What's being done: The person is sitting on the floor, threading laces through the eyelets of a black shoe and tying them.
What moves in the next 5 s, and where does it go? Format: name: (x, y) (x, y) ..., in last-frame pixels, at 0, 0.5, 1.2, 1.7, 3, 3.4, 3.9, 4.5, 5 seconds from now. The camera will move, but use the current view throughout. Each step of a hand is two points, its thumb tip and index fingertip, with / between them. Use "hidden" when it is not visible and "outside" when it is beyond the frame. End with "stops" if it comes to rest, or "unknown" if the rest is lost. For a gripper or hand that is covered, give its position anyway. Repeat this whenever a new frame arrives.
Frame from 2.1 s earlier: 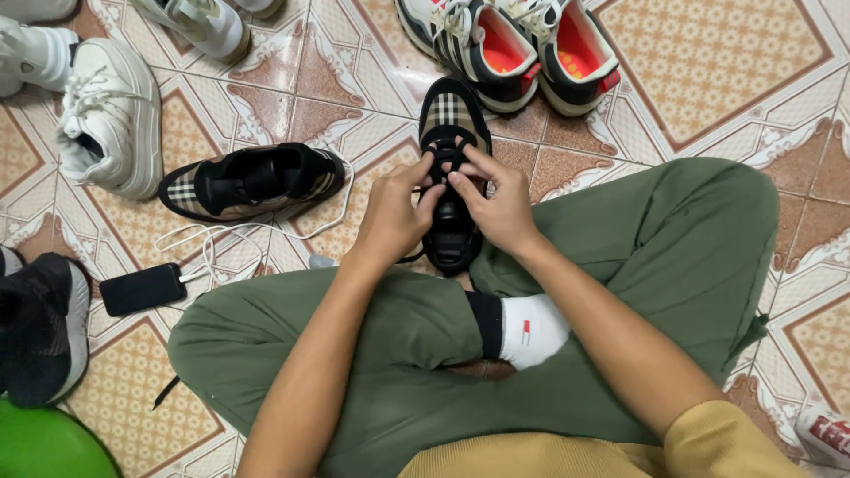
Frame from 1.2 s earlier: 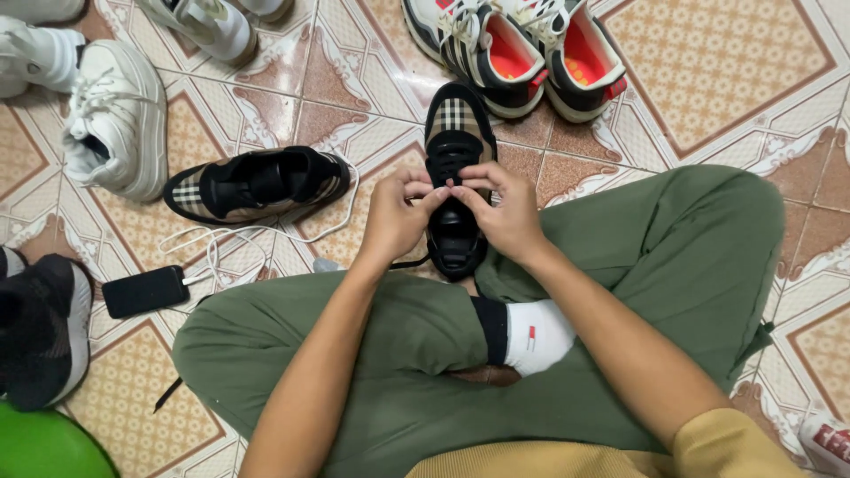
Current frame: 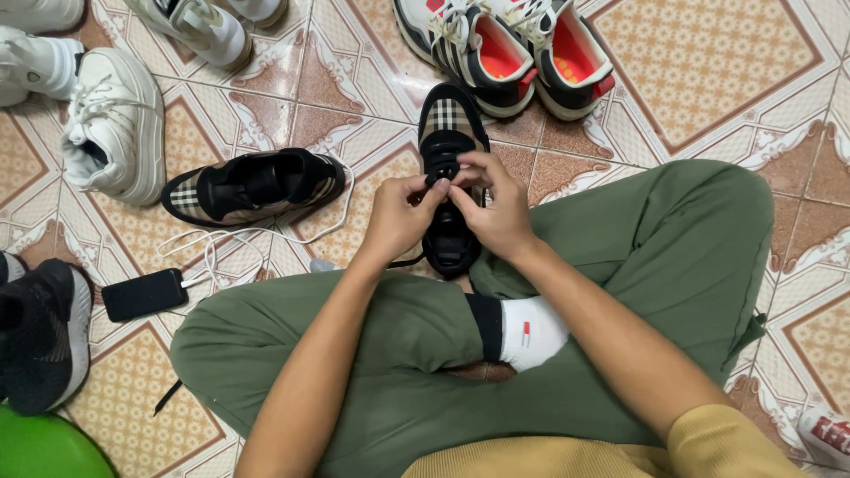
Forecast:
black and beige plaid sneaker: (453, 178) (452, 178) (456, 176) (458, 174) (464, 173) (468, 181) (473, 189) (462, 172) (460, 168)
black shoelace: (445, 178) (440, 174) (446, 177) (448, 185) (458, 176) (463, 188) (467, 197) (460, 188) (456, 185)
left hand: (444, 185)/(449, 197) (439, 176)/(450, 174) (441, 180)/(453, 171) (439, 185)/(457, 173) (435, 192)/(447, 185) (425, 200)/(426, 189) (429, 190)/(421, 175) (439, 196)/(440, 184) (433, 186)/(437, 183)
right hand: (450, 187)/(458, 161) (445, 185)/(447, 181) (453, 186)/(453, 177) (449, 195)/(456, 185) (479, 178)/(475, 177) (505, 188)/(504, 191) (500, 192)/(499, 185) (485, 192)/(482, 189) (489, 184)/(475, 182)

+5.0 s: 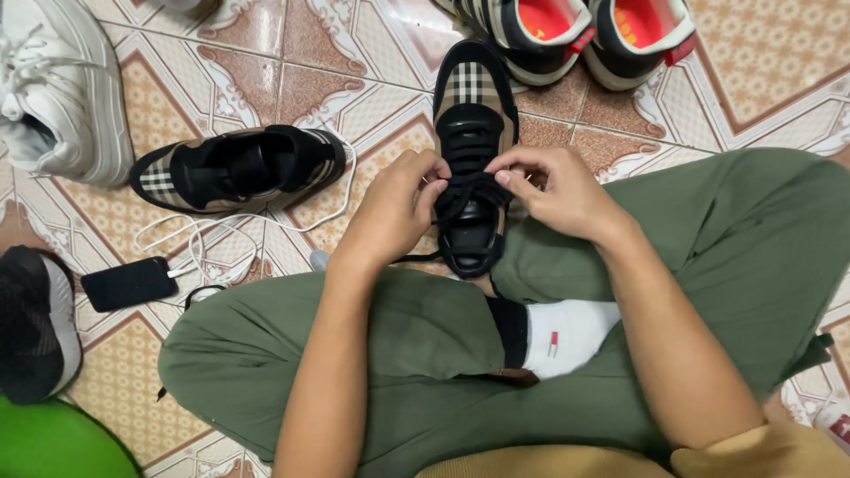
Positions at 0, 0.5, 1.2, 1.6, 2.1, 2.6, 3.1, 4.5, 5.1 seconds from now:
left hand: (441, 186)/(445, 181) (445, 190)/(447, 183) (442, 189)/(445, 188) (433, 178)/(442, 176) (431, 172)/(439, 167) (437, 169)/(443, 163) (439, 147)/(445, 141) (428, 210)/(431, 205) (465, 241)/(459, 218)
right hand: (506, 177)/(490, 174) (499, 186)/(493, 178) (506, 169)/(495, 164) (495, 168)/(493, 159) (493, 165)/(492, 164) (498, 157)/(495, 148) (501, 149)/(499, 134) (496, 143)/(491, 134) (481, 182)/(478, 162)

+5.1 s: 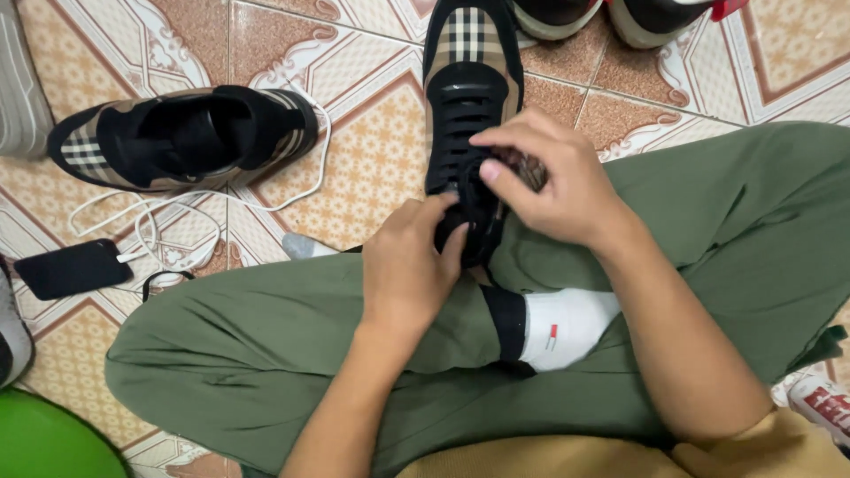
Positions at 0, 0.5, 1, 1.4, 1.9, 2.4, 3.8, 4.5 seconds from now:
black and beige plaid sneaker: (471, 130) (469, 130) (475, 132) (475, 136) (476, 139) (470, 138) (451, 140) (449, 138)
left hand: (461, 230)/(454, 204) (447, 202)/(447, 190) (448, 182)/(440, 173) (445, 182)/(441, 183) (447, 187)/(446, 195) (450, 188)/(448, 184) (421, 206)/(420, 198) (430, 205)/(428, 204)
right hand: (482, 165)/(478, 139) (477, 177)/(476, 156) (456, 183)/(461, 163) (461, 169)/(461, 172) (474, 191)/(518, 123) (493, 198)/(500, 136) (484, 199)/(490, 165) (481, 193)/(487, 181)

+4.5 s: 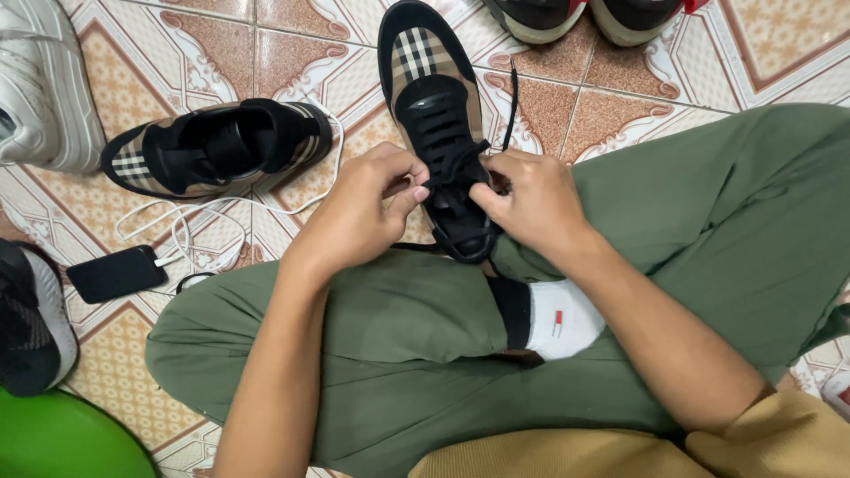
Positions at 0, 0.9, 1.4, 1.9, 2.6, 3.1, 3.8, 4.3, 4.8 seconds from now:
black shoelace: (449, 166) (437, 143) (437, 139) (436, 139) (437, 141) (437, 138) (434, 138) (435, 138) (435, 128)
left hand: (422, 191)/(421, 190) (400, 137)/(406, 129) (401, 133)/(403, 133) (401, 134)/(403, 134) (402, 126)/(404, 116) (396, 120)/(398, 121) (398, 119)/(400, 119) (393, 125)/(409, 110) (387, 117)/(392, 113)
right hand: (477, 185)/(482, 174) (467, 125)/(458, 111) (465, 122)/(454, 109) (460, 122)/(450, 111) (463, 127)/(455, 120) (461, 127)/(453, 115) (467, 129)/(454, 109) (485, 205)/(484, 157) (485, 198)/(485, 161)

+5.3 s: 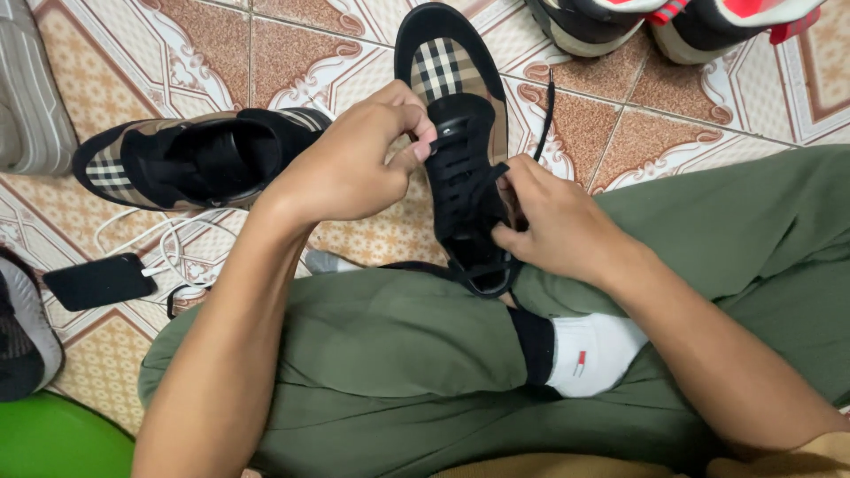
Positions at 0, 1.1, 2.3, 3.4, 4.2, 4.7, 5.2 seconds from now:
black and beige plaid sneaker: (461, 149) (462, 191) (458, 204) (440, 177) stops
black shoelace: (460, 167) (468, 218) (467, 235) (442, 196) (450, 199) stops
left hand: (409, 154)/(419, 157) (442, 247)/(443, 242) (448, 271)/(441, 240) (398, 212)/(398, 195) (412, 195)/(414, 194) (415, 192)/(414, 191) (419, 199)/(418, 185)
right hand: (506, 229)/(507, 191) (492, 246)/(508, 210) (491, 252)/(501, 211) (473, 170)/(463, 163) (464, 167)/(468, 164) (475, 183)/(469, 182) (473, 180)/(478, 185)

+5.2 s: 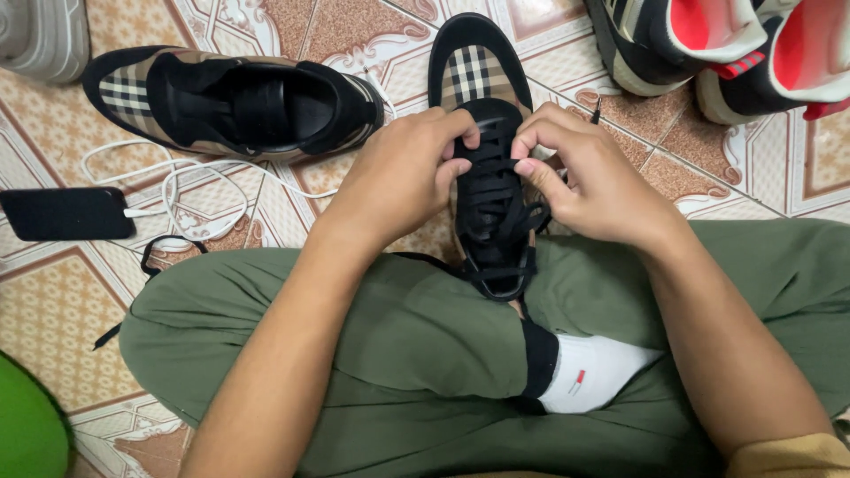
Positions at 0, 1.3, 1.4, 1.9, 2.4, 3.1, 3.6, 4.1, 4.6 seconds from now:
black shoelace: (491, 181) (503, 194) (502, 194) (505, 193) (507, 195) (510, 190) (507, 198) stops
left hand: (461, 168)/(464, 153) (436, 171)/(508, 122) (436, 168)/(511, 121) (439, 174)/(513, 119) (441, 176)/(514, 120) (438, 179)/(517, 118) (434, 178)/(515, 119) (434, 174)/(512, 118) (432, 168)/(510, 122)
right hand: (520, 161)/(522, 167) (523, 183)/(529, 174) (523, 191)/(517, 175) (532, 194)/(526, 188) (529, 197)/(519, 187) (535, 187)/(530, 181) (535, 202)/(524, 190) (533, 208)/(528, 206) (543, 213)/(512, 194)

